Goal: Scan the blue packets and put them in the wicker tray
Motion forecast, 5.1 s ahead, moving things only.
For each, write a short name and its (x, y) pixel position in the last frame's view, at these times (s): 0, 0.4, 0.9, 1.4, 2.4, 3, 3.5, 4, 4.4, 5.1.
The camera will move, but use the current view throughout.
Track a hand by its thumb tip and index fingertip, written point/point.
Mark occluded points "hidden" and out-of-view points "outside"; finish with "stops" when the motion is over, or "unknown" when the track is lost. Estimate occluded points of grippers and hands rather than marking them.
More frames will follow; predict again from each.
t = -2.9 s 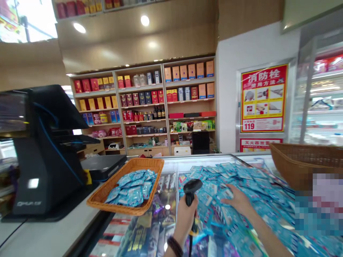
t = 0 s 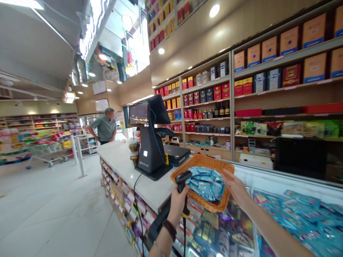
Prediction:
black barcode scanner: (182, 181) (212, 181) (280, 203) (305, 228) (330, 247) (324, 244) (229, 185) (179, 177) (189, 180) (275, 203)
blue packet: hidden hidden outside outside outside outside (273, 188) (208, 171) hidden hidden
left hand: (191, 182)/(186, 191) (223, 187)/(216, 195) (301, 215)/(287, 222) (330, 245)/(316, 251) outside outside (240, 192)/(233, 197) (187, 180)/(182, 188) (197, 184)/(192, 193) (296, 214)/(283, 221)
right hand: (221, 177)/(223, 172) (314, 212)/(312, 207) outside outside outside outside (285, 197)/(291, 195) (216, 172)/(220, 170) (247, 182)/(249, 179) outside

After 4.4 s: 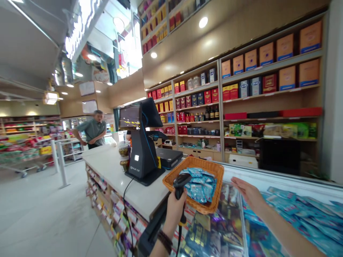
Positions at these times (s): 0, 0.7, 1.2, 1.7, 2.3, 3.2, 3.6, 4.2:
black barcode scanner: (181, 183) (259, 201) (281, 220) (303, 236) (303, 235) (199, 180) (204, 181) (214, 185)
blue packet with red logo: hidden outside (328, 233) (331, 223) (334, 224) (235, 185) (193, 177) (186, 185)
left hand: (189, 187)/(184, 197) (276, 210)/(267, 218) (300, 235)/(290, 239) outside/(307, 255) outside/(309, 255) (208, 184)/(203, 191) unknown
right hand: (235, 182)/(236, 179) (338, 248)/outside outside/(339, 233) outside outside (241, 189)/(245, 189) (198, 177)/(201, 176) (289, 201)/(288, 199)

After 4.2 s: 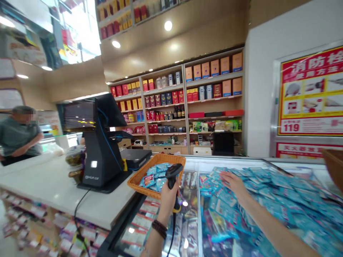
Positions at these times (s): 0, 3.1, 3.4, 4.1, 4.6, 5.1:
black barcode scanner: (173, 174) (145, 178) (138, 183) (188, 176) (208, 183) (209, 186)
blue packet: hidden (174, 176) (160, 171) hidden hidden hidden
left hand: (181, 177)/(177, 186) (153, 179)/(149, 188) (145, 183)/(143, 192) (195, 179)/(191, 187) (216, 187)/(212, 193) (217, 190)/(214, 196)
right hand: (221, 174)/(221, 173) (177, 174)/(178, 175) (164, 172)/(166, 168) (234, 186)/(233, 183) (230, 198)/(231, 193) (229, 200)/(229, 198)

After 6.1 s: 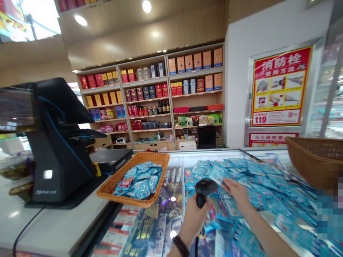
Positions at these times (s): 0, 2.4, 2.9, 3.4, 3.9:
black barcode scanner: (205, 190) (168, 173) (205, 186) (212, 191) (212, 191)
blue packet: hidden (197, 201) (224, 177) stops
left hand: (213, 197)/(207, 202) (177, 176)/(173, 184) (215, 193)/(209, 197) (216, 202)/(214, 203) (216, 203)/(215, 204)
right hand: (221, 179)/(222, 179) (199, 206)/(199, 199) (227, 178)/(229, 177) (227, 177)/(228, 173) (225, 177)/(228, 179)

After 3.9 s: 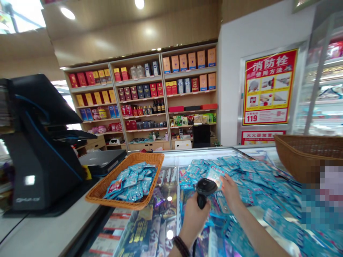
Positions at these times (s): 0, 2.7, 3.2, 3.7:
black barcode scanner: (205, 190) (158, 178) (193, 184) (193, 186)
blue packet: hidden (226, 176) (228, 184) (206, 174)
left hand: (208, 202)/(208, 203) (164, 181)/(161, 188) (200, 188)/(197, 195) (201, 192)/(197, 196)
right hand: (218, 176)/(221, 177) (228, 174)/(227, 171) (226, 186)/(228, 181) (209, 176)/(209, 175)

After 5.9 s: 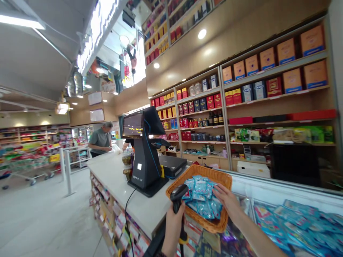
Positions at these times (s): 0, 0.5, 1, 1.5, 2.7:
black barcode scanner: (178, 196) (223, 203) (305, 239) outside (246, 209)
blue packet: hidden hidden outside outside (315, 231)
left hand: (186, 199)/(182, 210) (237, 212)/(229, 221) outside outside (262, 219)/(253, 224)
right hand: (215, 190)/(216, 186) (333, 246)/(330, 243) outside outside (338, 247)/outside

